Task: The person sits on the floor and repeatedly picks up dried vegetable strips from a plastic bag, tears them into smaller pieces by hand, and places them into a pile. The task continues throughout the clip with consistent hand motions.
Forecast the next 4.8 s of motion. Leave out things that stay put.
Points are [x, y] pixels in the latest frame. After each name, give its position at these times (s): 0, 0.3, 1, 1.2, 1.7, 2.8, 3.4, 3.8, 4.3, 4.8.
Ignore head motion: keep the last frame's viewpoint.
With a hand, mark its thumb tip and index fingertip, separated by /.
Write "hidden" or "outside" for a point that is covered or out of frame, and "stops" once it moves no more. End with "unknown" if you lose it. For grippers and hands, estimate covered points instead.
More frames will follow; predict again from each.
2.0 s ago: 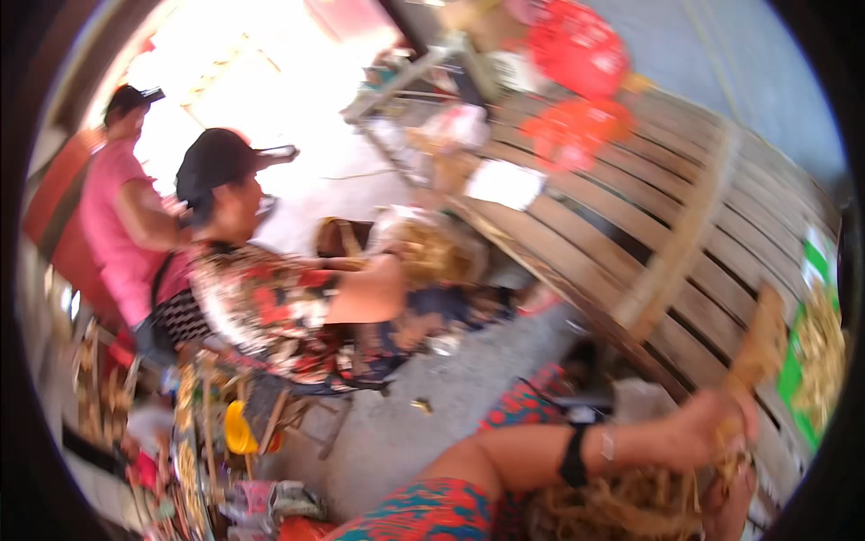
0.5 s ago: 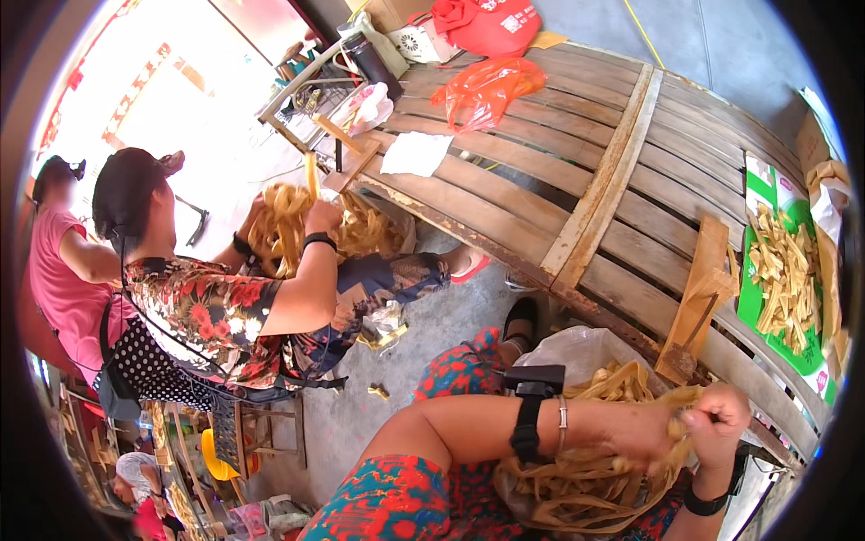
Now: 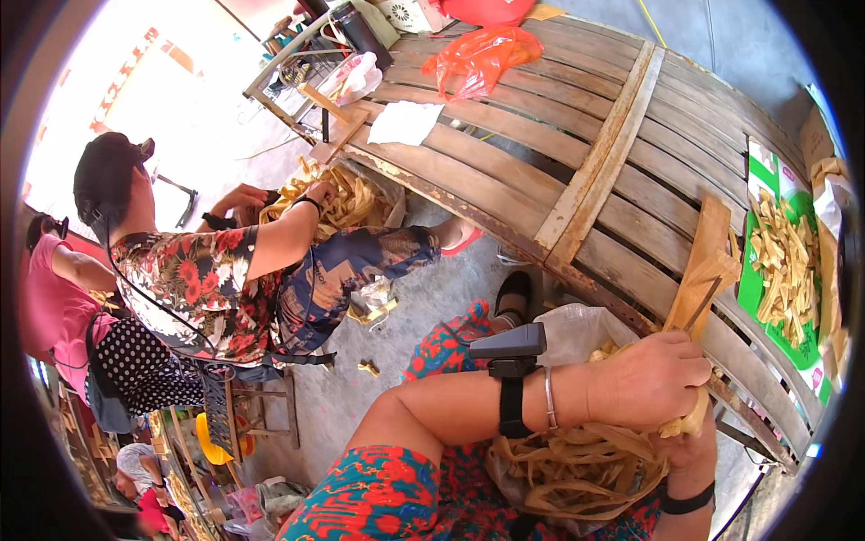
long tan dried strip: [691, 413] [681, 378] [676, 370] [673, 367] [691, 323] [660, 388] [668, 412] [672, 378] [670, 390] [672, 377]
bunch of knotted tan strip pieces: hidden hidden [637, 319] [652, 337] [651, 298] [656, 348] [642, 429] [646, 382] [645, 368] [656, 335]
left hand: [667, 423]/[677, 402] [659, 371]/[674, 350] [677, 335]/[680, 333] [674, 365]/[678, 346] [675, 308]/[677, 303] [676, 364]/[676, 377] [664, 436]/[697, 410] [668, 390]/[677, 369] [677, 381]/[675, 379] [683, 367]/[680, 356]
right hand: [689, 377]/[675, 371] [696, 370]/[691, 364] [691, 377]/[666, 412] [685, 368]/[664, 398] [705, 323]/[709, 325] [659, 412]/[674, 411] [662, 405]/[658, 419] [690, 378]/[682, 377] [677, 372]/[653, 393] [679, 378]/[659, 406]

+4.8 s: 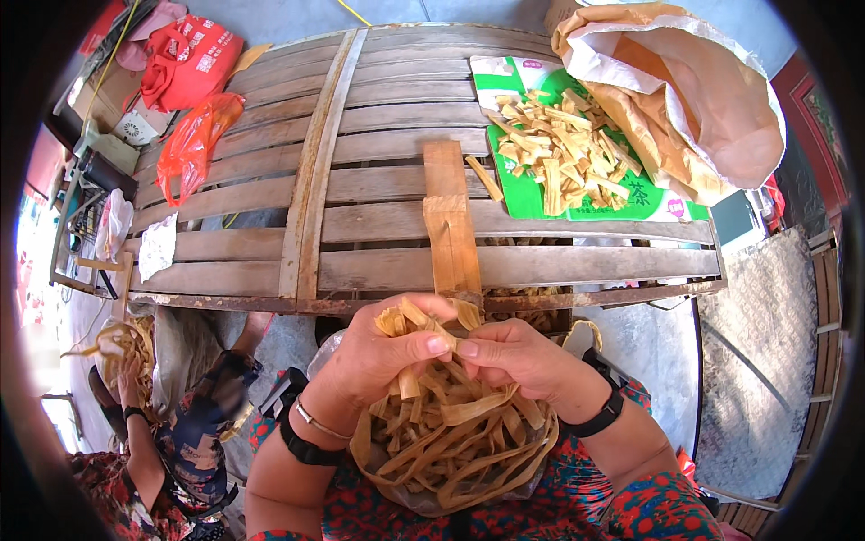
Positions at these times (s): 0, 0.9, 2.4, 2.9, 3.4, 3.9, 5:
long tan dried strip: [453, 344] [473, 278] [448, 360] [457, 358] [534, 310] [486, 366] [450, 340]
bunch of knotted tan strip pieces: [397, 322] [374, 287] [339, 340] [398, 339] [455, 363] [443, 348] [443, 375]
left hand: [446, 333]/[447, 320] [408, 278]/[418, 277] [408, 334]/[413, 341] [444, 346]/[444, 330] [494, 365]/[500, 375] [484, 344]/[486, 359] [447, 354]/[455, 347]
right hand: [463, 339]/[468, 372] [476, 287]/[488, 285] [474, 345]/[474, 396] [464, 355]/[477, 386] [575, 247]/[549, 233] [487, 358]/[507, 362] [456, 346]/[465, 349]

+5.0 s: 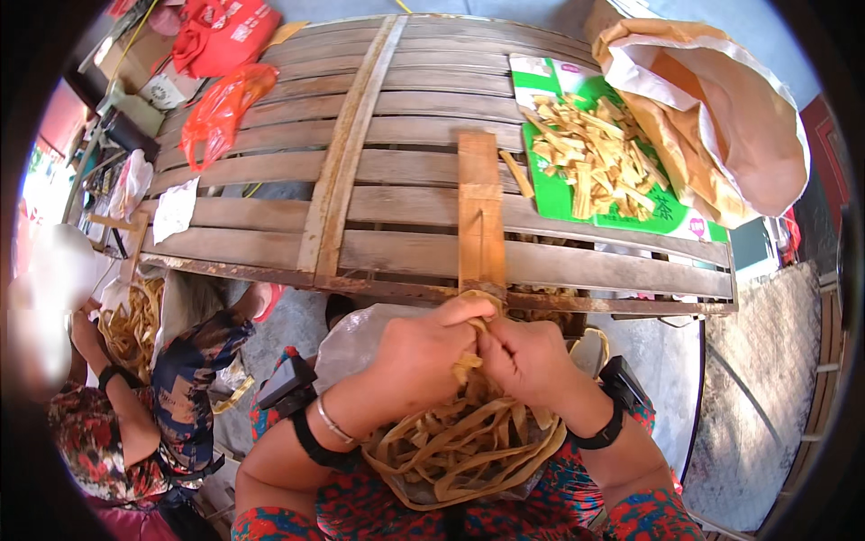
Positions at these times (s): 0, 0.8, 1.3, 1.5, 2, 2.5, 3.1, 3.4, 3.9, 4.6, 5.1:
long tan dried strip: [476, 331] [475, 318] [495, 257] [474, 352] hidden hidden hidden hidden hidden hidden hidden
bunch of knotted tan strip pieces: [465, 367] [405, 299] [405, 259] [422, 334] hidden hidden hidden hidden hidden hidden hidden
long tan dried strip: hidden hidden hidden hidden [511, 366] [525, 393] [606, 532] outside [751, 434] [517, 354] [533, 379]
left hand: [472, 345]/[481, 339] [452, 308]/[451, 297] [439, 261]/[436, 259] [456, 369]/[453, 353] [479, 440]/[478, 399] [520, 448]/[525, 402] [571, 530]/[591, 488] outside [568, 480]/[550, 466] [526, 354]/[512, 362] [546, 417]/[559, 404]
right hand: [481, 338]/[488, 342] [496, 307]/[502, 314] [506, 253]/[518, 255] [485, 339]/[487, 333] [511, 348]/[493, 350] [520, 373]/[507, 366] [724, 449]/[710, 470] unknown

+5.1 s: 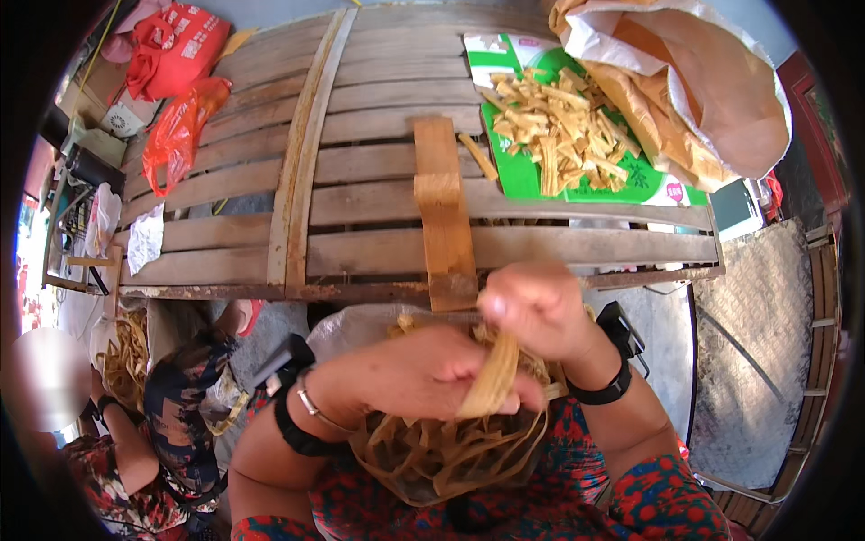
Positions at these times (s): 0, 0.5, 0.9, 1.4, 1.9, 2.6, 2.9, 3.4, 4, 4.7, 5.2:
long tan dried strip: [493, 372] [447, 314] [450, 316] [430, 304] [442, 257] [452, 365] [445, 348] [436, 317] [438, 291] [475, 350] [458, 348]
bunch of knotted tan strip pieces: hidden hidden hidden hidden hidden hidden hidden hidden [366, 281] [409, 335] [445, 377]
left hand: [510, 410]/[526, 394] [454, 311]/[443, 297] [442, 325]/[447, 319] [434, 328]/[442, 282] [419, 255]/[415, 252] [484, 411]/[505, 358] [462, 353]/[484, 309] [435, 326]/[440, 319] [413, 281]/[414, 277] [495, 374]/[478, 379] [464, 354]/[474, 330]
right hand: [469, 299]/[489, 310] [463, 294]/[454, 291] [449, 325]/[464, 322] [452, 306]/[460, 345] [462, 251]/[478, 248] [469, 315]/[470, 319] [437, 331]/[432, 334] [436, 329]/[453, 330] [461, 286]/[464, 293] [459, 340]/[478, 335] [455, 356]/[429, 344]

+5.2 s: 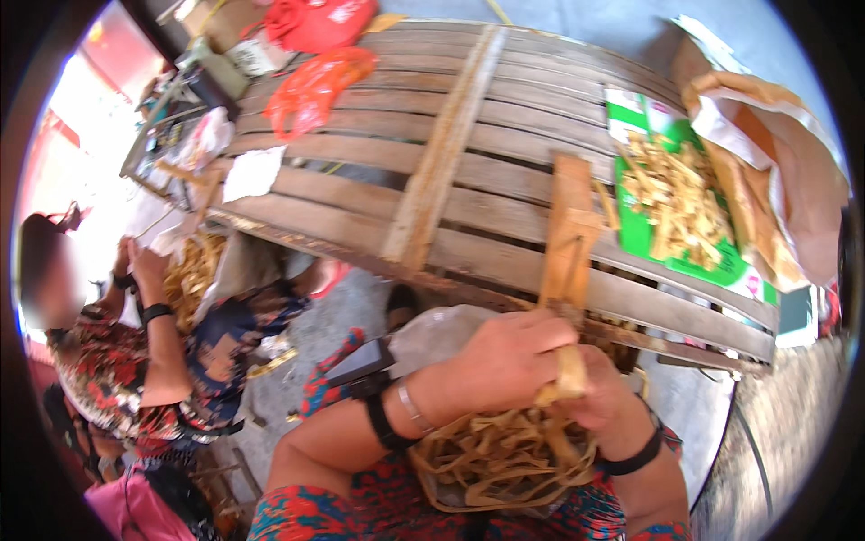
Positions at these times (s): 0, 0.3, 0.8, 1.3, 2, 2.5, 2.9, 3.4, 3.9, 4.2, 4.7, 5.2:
long tan dried strip: [569, 371] [549, 348] [541, 352] [557, 327] [555, 369] [547, 372] [539, 350] [555, 330] [561, 289] [589, 295] [629, 389] [550, 330]
bunch of knotted tan strip pieces: [547, 394] [523, 364] [467, 297] [489, 299] [515, 324] [521, 397] [526, 372] [482, 299] [509, 272] [518, 271] [523, 306] [529, 351]
left hand: [570, 378]/[588, 359] [547, 353]/[563, 334] [529, 303]/[537, 307] [535, 313]/[534, 303] [556, 358]/[558, 363] [552, 385]/[578, 355] [533, 353]/[541, 340] [534, 316]/[535, 296] [545, 278]/[542, 278] [551, 274]/[540, 292] [598, 430]/[595, 427] [555, 343]/[560, 316]
right hand: [567, 377]/[545, 361] [567, 341]/[560, 347] [566, 354]/[552, 396] [577, 328]/[574, 343] [542, 373]/[562, 367] [545, 380]/[547, 392] [545, 357]/[554, 353] [575, 333]/[561, 377] [579, 295]/[586, 302] [597, 301]/[602, 303] [636, 356]/[630, 356] [577, 328]/[564, 329]

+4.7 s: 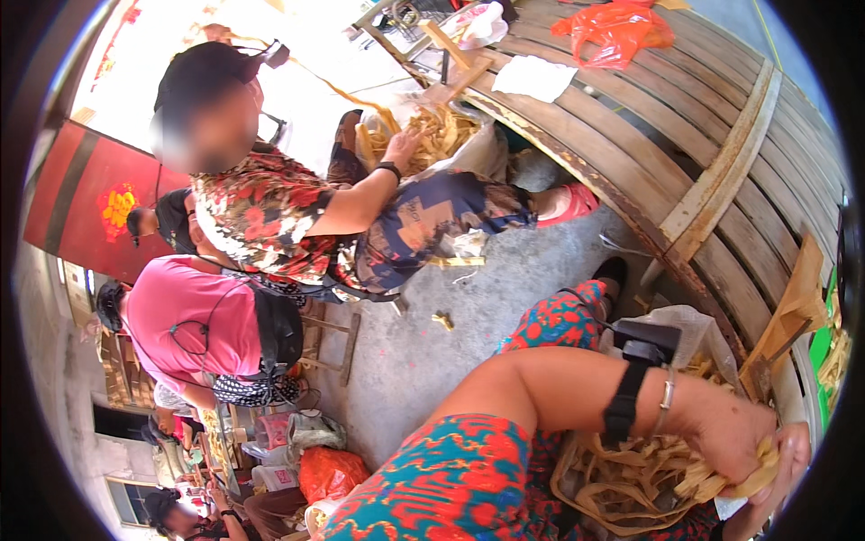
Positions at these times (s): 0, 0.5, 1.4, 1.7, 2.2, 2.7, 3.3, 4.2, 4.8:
long tan dried strip: [760, 471] [760, 383] [759, 379] [752, 392] [770, 364] [735, 479] [749, 395] [740, 404] [768, 357]
bunch of knotted tan strip pieces: [750, 348] [743, 391] [755, 338] [743, 343] [737, 306] [704, 466] [729, 396] [741, 348] [744, 310]
left hand: [735, 490]/[731, 487] [758, 396]/[773, 375] [774, 366]/[777, 347] [756, 376]/[755, 364] [757, 318]/[760, 310] [687, 529]/[679, 538] [737, 404]/[754, 392] [747, 394]/[752, 380] [753, 333]/[751, 323]
right hand: [774, 448]/[767, 446] [773, 394]/[764, 388] [763, 389]/[740, 406] [757, 397]/[741, 411] [771, 365]/[776, 375] [770, 433]/[758, 437] [762, 406]/[752, 397] [751, 398]/[729, 423] [772, 358]/[777, 369]

